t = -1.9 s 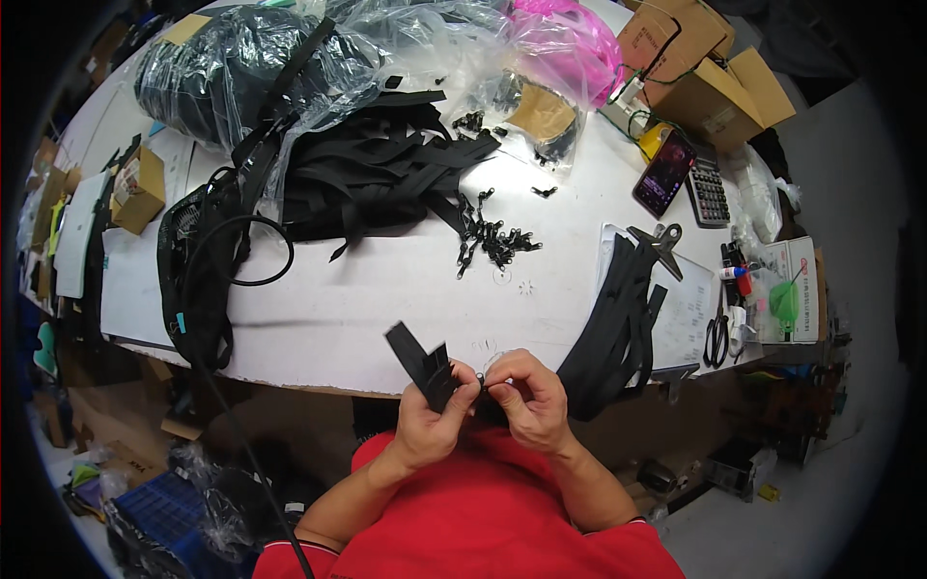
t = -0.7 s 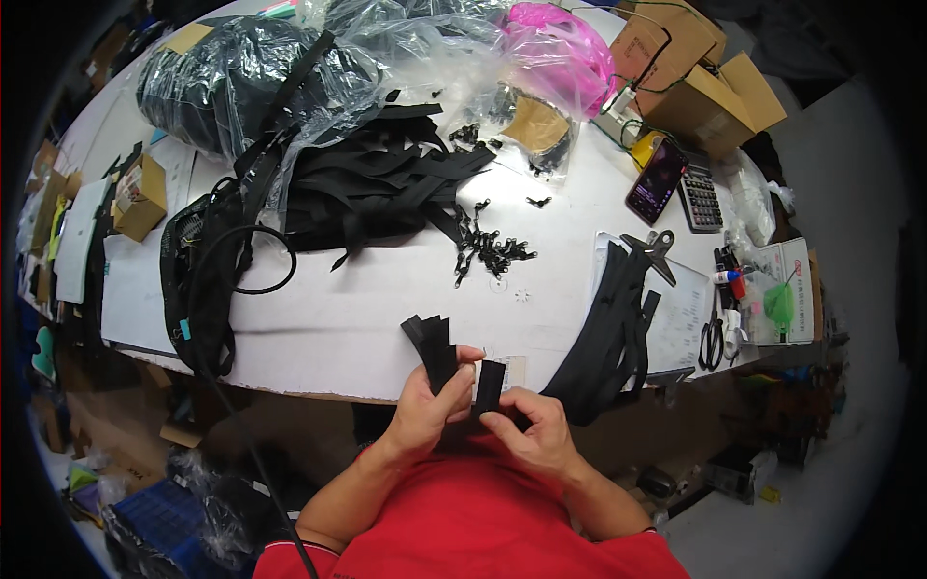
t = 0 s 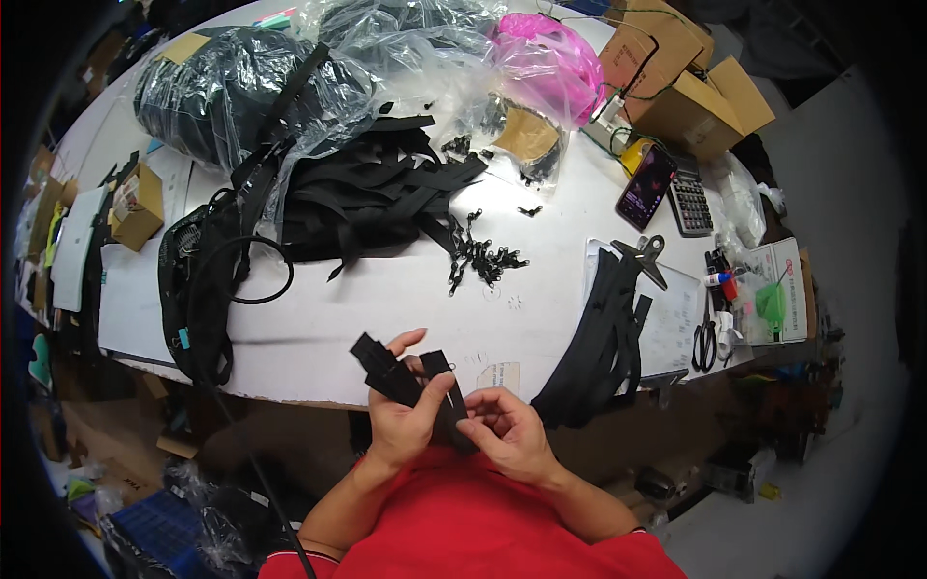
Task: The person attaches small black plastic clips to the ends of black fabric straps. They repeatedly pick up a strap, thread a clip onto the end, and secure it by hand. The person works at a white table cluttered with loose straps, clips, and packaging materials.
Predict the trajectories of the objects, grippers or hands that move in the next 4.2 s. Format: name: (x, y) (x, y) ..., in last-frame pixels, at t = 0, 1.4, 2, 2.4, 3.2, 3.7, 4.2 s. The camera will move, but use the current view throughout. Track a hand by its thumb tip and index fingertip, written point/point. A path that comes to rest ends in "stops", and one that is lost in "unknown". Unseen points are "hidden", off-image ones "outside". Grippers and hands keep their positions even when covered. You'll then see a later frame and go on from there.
bunch of black fabric straps: (391, 375) (404, 374) (417, 380) (414, 381) (411, 379) (431, 366) (422, 384)
black fabric strap: (445, 391) (461, 391) (473, 392) (470, 392) (475, 401) (471, 412) hidden
left hand: (446, 376)/(444, 361) (448, 389)/(458, 377) (460, 389)/(467, 377) (456, 390)/(465, 378) (461, 394)/(456, 389) (459, 378)/(470, 375) (488, 412)/(462, 395)
right hand: (464, 425)/(464, 403) (469, 396)/(471, 390) (472, 395)/(480, 393) (470, 395)/(479, 395) (473, 398)/(478, 386) (467, 441)/(474, 431) (515, 375)/(509, 355)

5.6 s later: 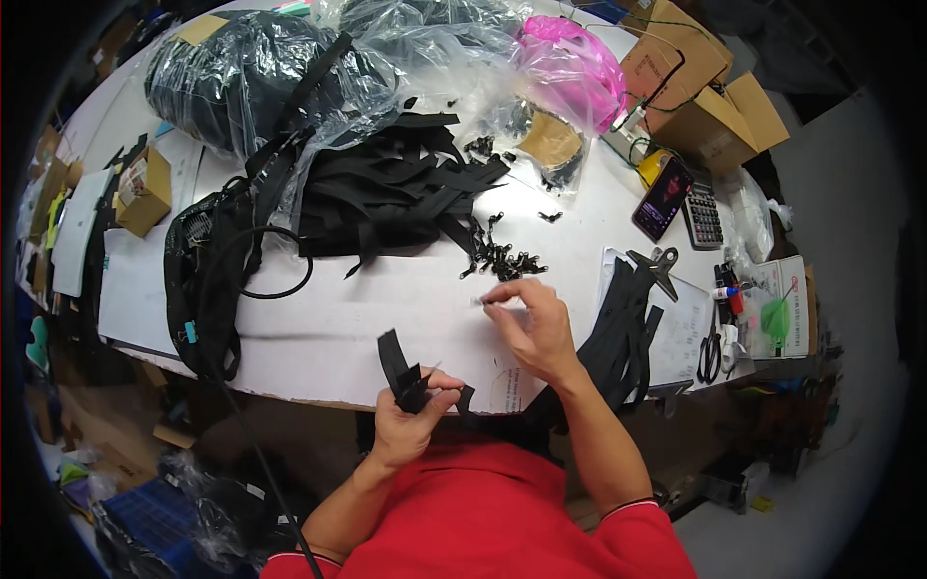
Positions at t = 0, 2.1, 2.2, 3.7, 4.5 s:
bunch of black fabric straps: (404, 379) (445, 386) (448, 386) (442, 383) (435, 384)
black fabric strap: (465, 400) (499, 422) (500, 421) (492, 406) (490, 402)
small black clip: (488, 301) (506, 404) (505, 403) (496, 397) (492, 393)
left hand: (455, 394)/(459, 383) (498, 413)/(498, 400) (497, 410)/(495, 397) (481, 396)/(491, 384) (477, 397)/(489, 387)
right hand: (495, 313)/(494, 298) (516, 417)/(518, 404) (517, 415)/(515, 407) (497, 405)/(498, 403) (488, 402)/(494, 401)

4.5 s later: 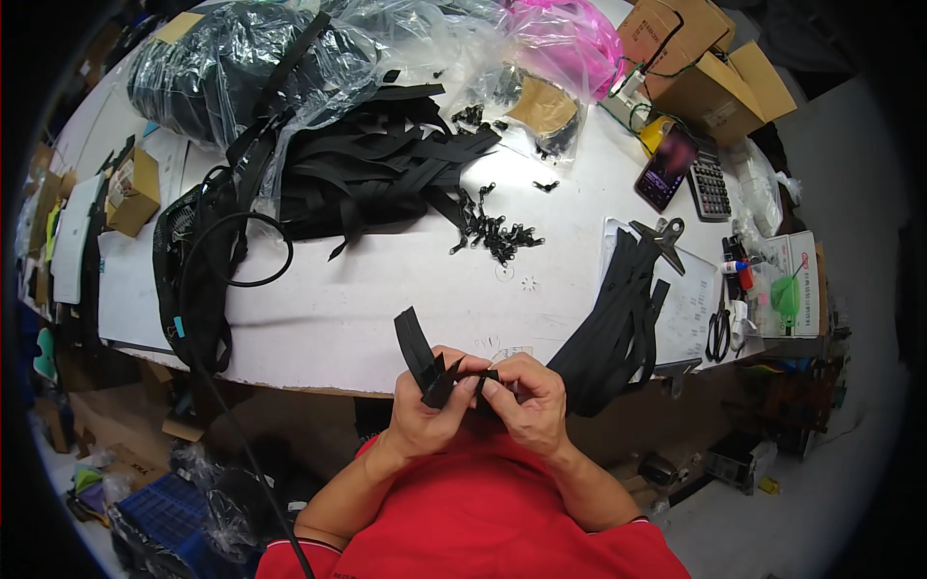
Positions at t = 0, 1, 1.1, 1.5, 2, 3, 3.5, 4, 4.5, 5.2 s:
bunch of black fabric straps: (427, 366) (421, 374) (416, 371) (410, 392) (412, 367) (459, 384) (359, 367) (412, 388) (440, 387) (408, 359)
black fabric strap: hidden hidden hidden hidden hidden (496, 376) (471, 412) (470, 402) (476, 409) (466, 387)
small black clip: (488, 375) (474, 384) (471, 385) (471, 389) (477, 380) hidden hidden hidden hidden hidden
left hand: (472, 379)/(483, 369) (466, 388)/(476, 374) (467, 389)/(478, 377) (460, 391)/(467, 378) (467, 382)/(467, 378) (487, 405)/(504, 393) (393, 372)/(383, 363) (476, 402)/(471, 382) (467, 397)/(461, 384) (460, 377)/(459, 372)
right hand: (484, 384)/(490, 383) (479, 392)/(483, 391) (477, 393)/(484, 393) (474, 395)/(480, 390) (484, 383)/(488, 376) (524, 349)/(524, 319) (533, 414)/(526, 401) (496, 394)/(493, 381) (478, 382)/(473, 363) (555, 275)/(549, 261)

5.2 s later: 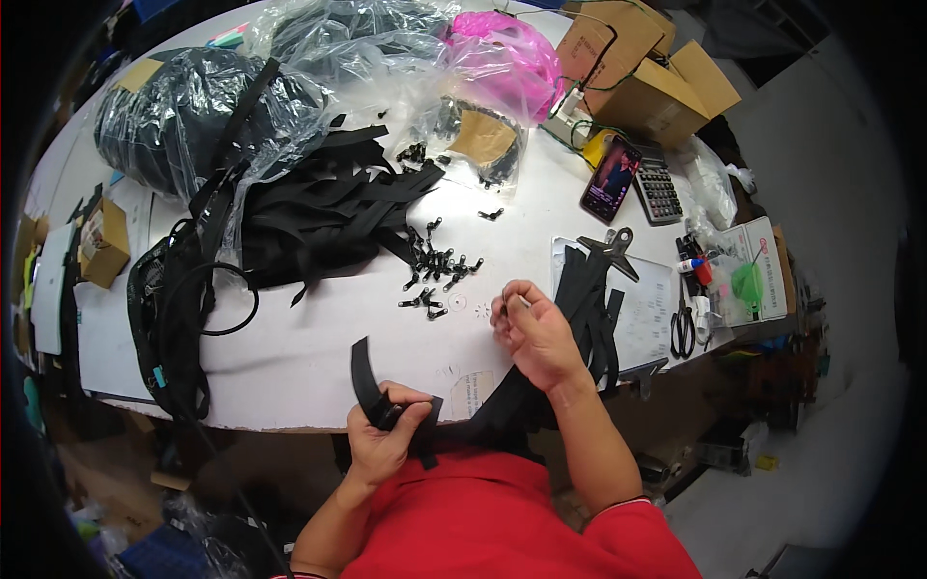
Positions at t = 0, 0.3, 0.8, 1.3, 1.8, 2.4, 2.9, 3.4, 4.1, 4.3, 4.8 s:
bunch of black fabric straps: (374, 394) (397, 393) (414, 385) (414, 385) (411, 387) (407, 388) (399, 389) (404, 390) (400, 393) (407, 394) (405, 378)
black fabric strap: (432, 414) (451, 412) (475, 413) (473, 416) (473, 418) (468, 418) (462, 409) (463, 413) (461, 411) (461, 414) (468, 406)
small black clip: (510, 304) (505, 361) (501, 369) (496, 368) (486, 395) (475, 398) (467, 396) (471, 400) (463, 399) (464, 402) hidden
left hand: (424, 406)/(423, 401) (445, 406)/(448, 397) (468, 405)/(466, 394) (467, 406)/(464, 394) (466, 407)/(461, 390) (463, 404)/(461, 385) (450, 401)/(456, 387) (453, 404)/(460, 391) (448, 405)/(456, 392) (448, 407)/(453, 395) (435, 391)/(445, 376)
right hand: (505, 299)/(498, 286) (523, 352)/(491, 320) (515, 362)/(497, 345) (508, 366)/(505, 346) (490, 404)/(498, 372) (480, 405)/(488, 387) (467, 410)/(465, 402) (474, 410)/(473, 406) (460, 407)/(466, 406) (459, 408)/(465, 403) (470, 428)/(483, 421)

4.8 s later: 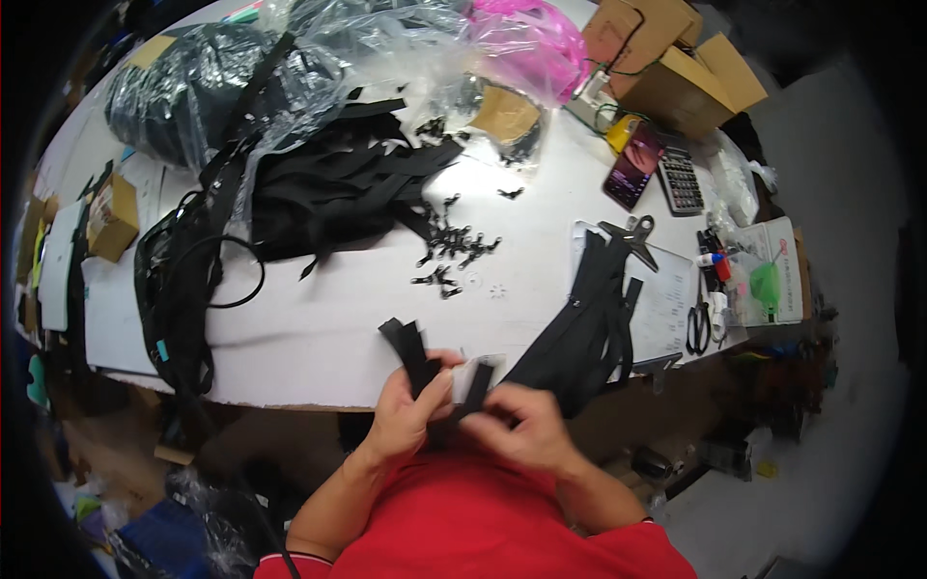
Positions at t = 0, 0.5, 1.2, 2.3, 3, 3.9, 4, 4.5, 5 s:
bunch of black fabric straps: (413, 359) (420, 378) (378, 385) (383, 371) (403, 392) (393, 394) (396, 397) stops
black fabric strap: (477, 391) (539, 300) stops
black fabric strap: hidden (469, 396) (458, 405) (434, 395) (468, 406) (456, 399) stops
small black clip: hidden hidden hidden (489, 341) (469, 386) (457, 389) (457, 388) (453, 394) (452, 397)
left hand: (444, 373)/(455, 358) (467, 401)/(452, 390) (439, 402)/(441, 375) (427, 381)/(427, 374) (460, 396)/(452, 379) (439, 393)/(444, 381) (438, 391)/(443, 381) (439, 396)/(450, 385) (440, 401)/(453, 388)
right hand: (477, 414)/(491, 407) (479, 385)/(472, 362) (476, 396)/(471, 369) (496, 342)/(491, 328) (482, 391)/(479, 376) (468, 397)/(469, 389) (460, 399)/(460, 391) (459, 405)/(456, 403) (461, 400)/(461, 399)

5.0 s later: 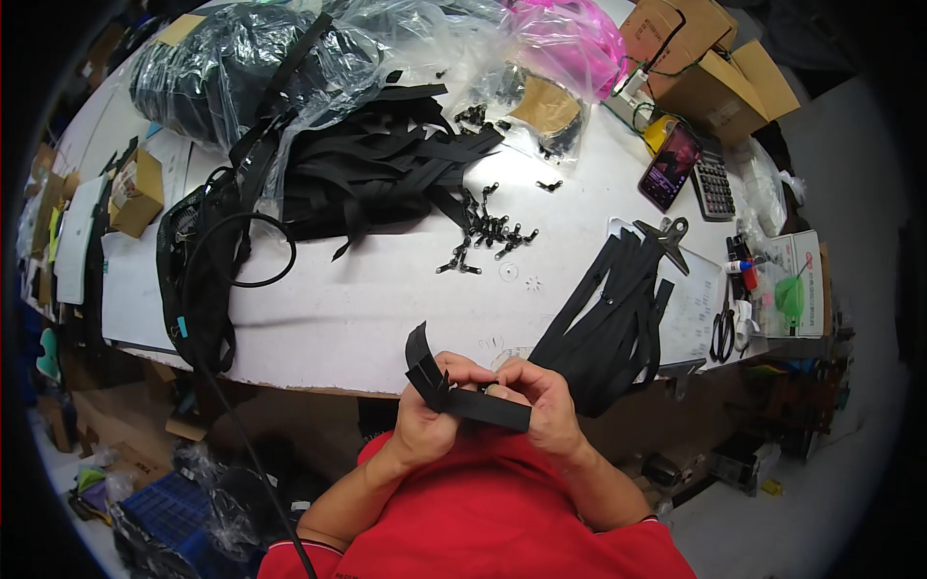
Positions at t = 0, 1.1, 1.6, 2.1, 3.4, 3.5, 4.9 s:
bunch of black fabric straps: (433, 384) (426, 397) (417, 394) (435, 380) (478, 377) (473, 381) (442, 385)
black fabric strap: (482, 391) (486, 392) (483, 395) (487, 411) hidden hidden hidden
black fabric strap: hidden hidden hidden hidden (499, 360) (499, 367) (488, 411)
left hand: (471, 390)/(486, 378) (470, 399)/(479, 379) (468, 392)/(474, 378) (476, 385)/(473, 380) (489, 396)/(515, 387) (490, 403)/(514, 397) (479, 402)/(476, 388)
right hand: (493, 391)/(492, 389) (481, 398)/(493, 396) (494, 383)/(497, 382) (488, 389)/(491, 378) (538, 347)/(541, 316) (524, 347)/(522, 319) (497, 396)/(493, 381)

